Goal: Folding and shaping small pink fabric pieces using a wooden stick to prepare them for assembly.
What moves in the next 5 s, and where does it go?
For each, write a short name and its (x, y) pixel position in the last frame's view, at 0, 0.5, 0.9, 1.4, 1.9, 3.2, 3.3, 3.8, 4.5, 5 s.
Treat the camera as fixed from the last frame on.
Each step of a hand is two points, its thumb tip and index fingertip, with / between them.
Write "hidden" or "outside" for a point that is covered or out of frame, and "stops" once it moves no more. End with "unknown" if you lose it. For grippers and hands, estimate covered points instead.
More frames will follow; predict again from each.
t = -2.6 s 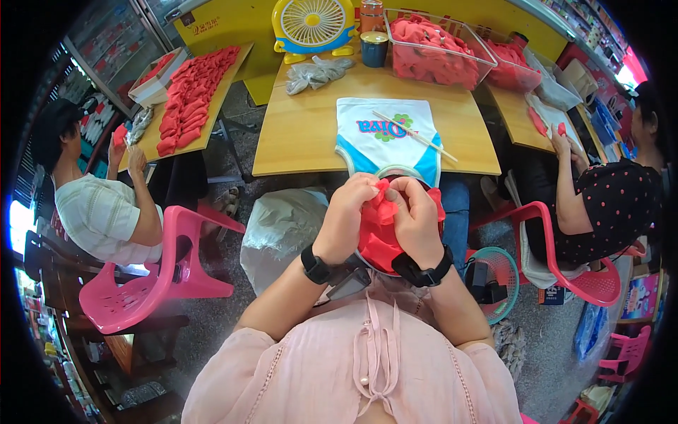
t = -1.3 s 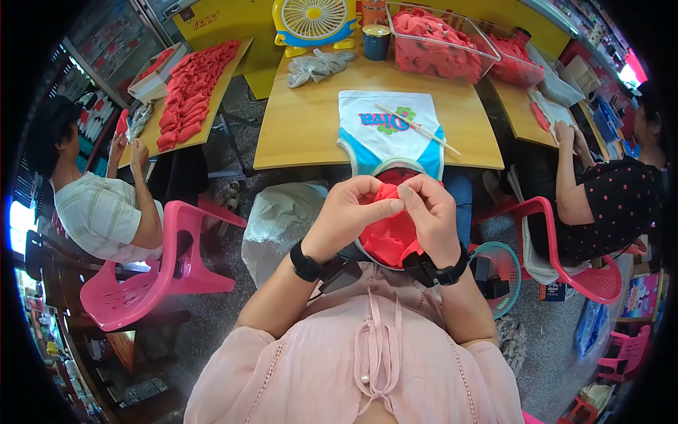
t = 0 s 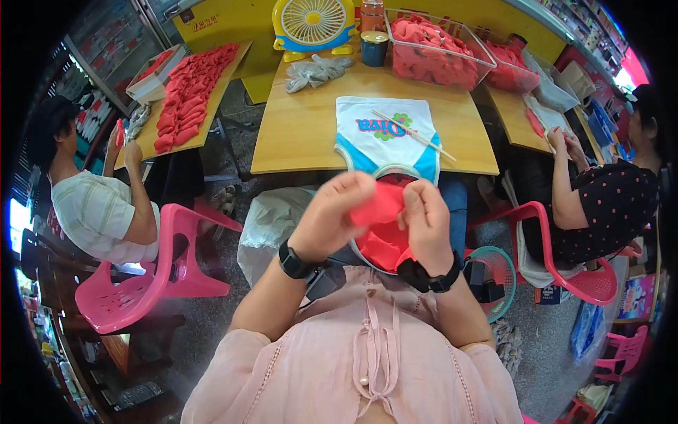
wooden stick: (414, 136) (414, 136) (399, 117) (398, 200) (416, 221) (402, 243) (406, 246) (403, 252) hidden hidden
small pink fabric piece: (376, 206) (355, 180) (348, 175) (354, 200) (382, 205) (372, 218) (380, 222) (380, 224) (405, 246) (410, 249)
left hand: (368, 192)/(378, 200) (345, 169)/(351, 169) (341, 176)/(344, 167) (349, 205)/(359, 190) (375, 201)/(379, 195) (371, 205)/(381, 207) (375, 206)/(388, 212) (373, 209)/(396, 207) (399, 234)/(400, 230) (401, 239)/(396, 239)
right hand: (406, 194)/(405, 200) (416, 146)/(421, 147) (434, 144)/(434, 142) (453, 215)/(446, 205) (430, 234)/(427, 224) (414, 249)/(408, 241) (412, 249)/(406, 240) (414, 253)/(401, 256) (426, 254)/(413, 249) (431, 248)/(414, 249)

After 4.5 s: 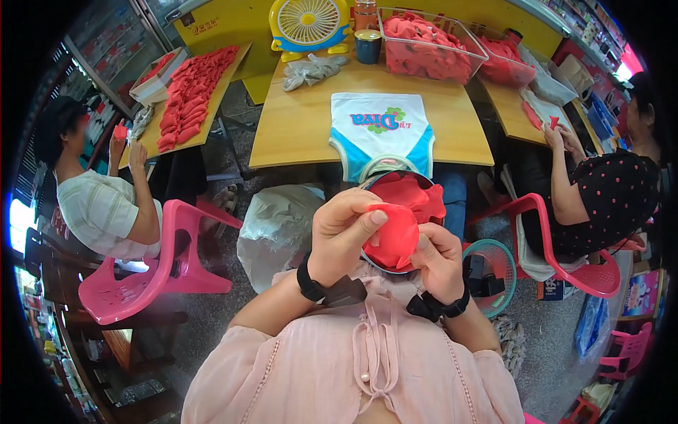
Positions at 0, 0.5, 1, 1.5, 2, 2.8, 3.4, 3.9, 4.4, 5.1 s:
small pink fabric piece: (394, 232) (399, 235) (406, 236) (406, 242) (401, 218) (413, 210) (407, 223) (390, 238) stops
left hand: (387, 219)/(387, 215) (390, 225)/(385, 225) (402, 231)/(399, 228) (399, 229)/(393, 225) (398, 254)/(402, 240) (398, 221)/(399, 223) (401, 237)/(394, 237) (401, 246)/(398, 237) (401, 241)/(390, 240) (381, 222)/(381, 224)
right hand: (416, 241)/(404, 237) (421, 235)/(405, 237) (422, 233)/(407, 234) (415, 237)/(402, 236) (410, 237)/(403, 241) (433, 222)/(421, 231) (431, 223)/(422, 232) (404, 239)/(402, 237) (416, 236)/(404, 240) (415, 233)/(404, 243)

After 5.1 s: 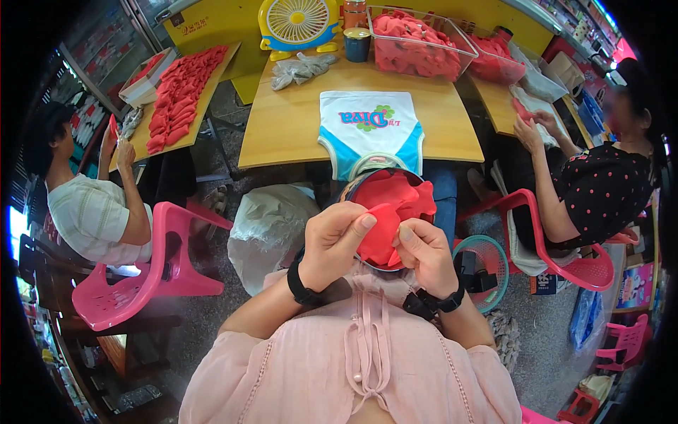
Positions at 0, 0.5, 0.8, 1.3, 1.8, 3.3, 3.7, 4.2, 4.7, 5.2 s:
wooden stick: hidden hidden hidden hidden hidden hidden hidden (433, 183) (412, 128) (407, 119)
small pink fabric piece: (380, 231) (388, 216) (382, 221) (381, 232) (380, 226) (386, 233) (381, 244) (364, 186) (392, 243) (392, 243)
left hand: (371, 220)/(371, 222) (377, 232)/(386, 221) (380, 215)/(384, 212) (385, 231)/(382, 231) (377, 211)/(373, 210) (380, 208)/(381, 208) (387, 225)/(387, 219) (371, 175)/(377, 174) (363, 143)/(355, 146) (368, 136)/(351, 110)
right hand: (405, 230)/(395, 240) (405, 225)/(394, 236) (398, 231)/(388, 236) (400, 228)/(392, 237) (396, 230)/(389, 228) (401, 231)/(385, 231) (396, 236)/(390, 235) (436, 203)/(434, 209) (424, 137)/(423, 139) (408, 147)/(398, 132)

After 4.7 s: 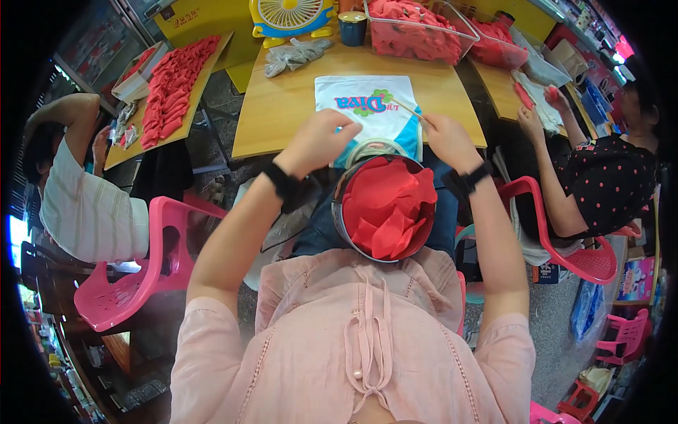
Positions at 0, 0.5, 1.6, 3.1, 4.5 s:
small pink fabric piece: hidden hidden (372, 157) (365, 175) (369, 203)
left hand: (360, 129)/(353, 132) (367, 122)/(349, 95) (379, 165)/(374, 164) (370, 183)/(359, 186) (353, 177)/(374, 185)
right hand: (425, 122)/(424, 124) (409, 132)/(398, 117) (393, 171)/(400, 164) (380, 176)/(381, 173) (380, 192)/(379, 181)

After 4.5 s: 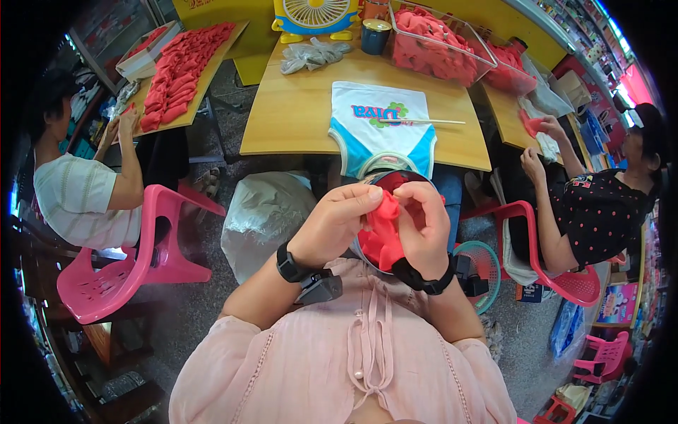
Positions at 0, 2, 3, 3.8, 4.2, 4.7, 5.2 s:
wooden stick: (423, 121) (423, 121) (423, 121) (384, 179) (397, 199) (394, 216) (398, 217)
small pink fabric piece: (386, 217) (390, 202) (341, 175) (339, 168) (366, 186) (377, 201) (381, 208)
left hand: (373, 190)/(392, 200) (384, 199)/(394, 202) (354, 169)/(360, 168) (324, 151)/(342, 157) (370, 181)/(376, 179) (378, 191)/(387, 192) (376, 197)/(389, 196)
right hand: (396, 207)/(397, 196) (403, 207)/(406, 187) (394, 143)/(387, 141) (410, 192)/(406, 183) (410, 214)/(408, 206) (401, 222)/(396, 216) (408, 224)/(396, 223)

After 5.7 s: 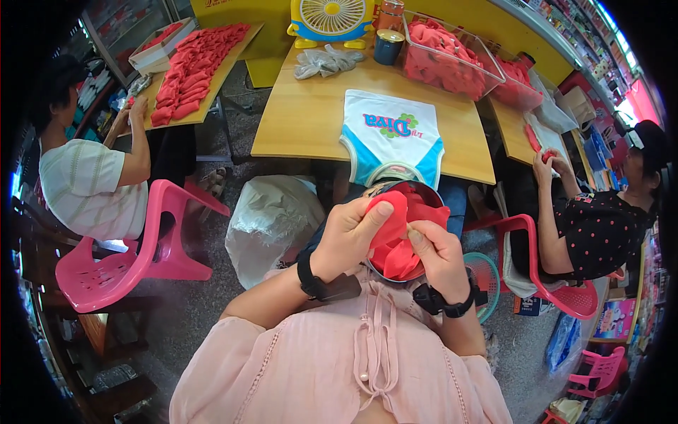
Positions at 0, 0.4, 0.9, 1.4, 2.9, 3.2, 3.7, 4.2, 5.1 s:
left hand: (387, 203)/(399, 207) (393, 211)/(403, 213) (386, 202)/(393, 197) (389, 210)/(404, 198) (378, 200)/(383, 202) (390, 208)/(393, 210) (390, 214)/(393, 209) (387, 213)/(394, 208) (382, 205)/(386, 195)
right hand: (413, 232)/(405, 228) (412, 231)/(403, 229) (414, 229)/(400, 236) (409, 232)/(400, 233) (410, 234)/(400, 234) (410, 235)/(402, 236) (415, 235)/(401, 241) stops

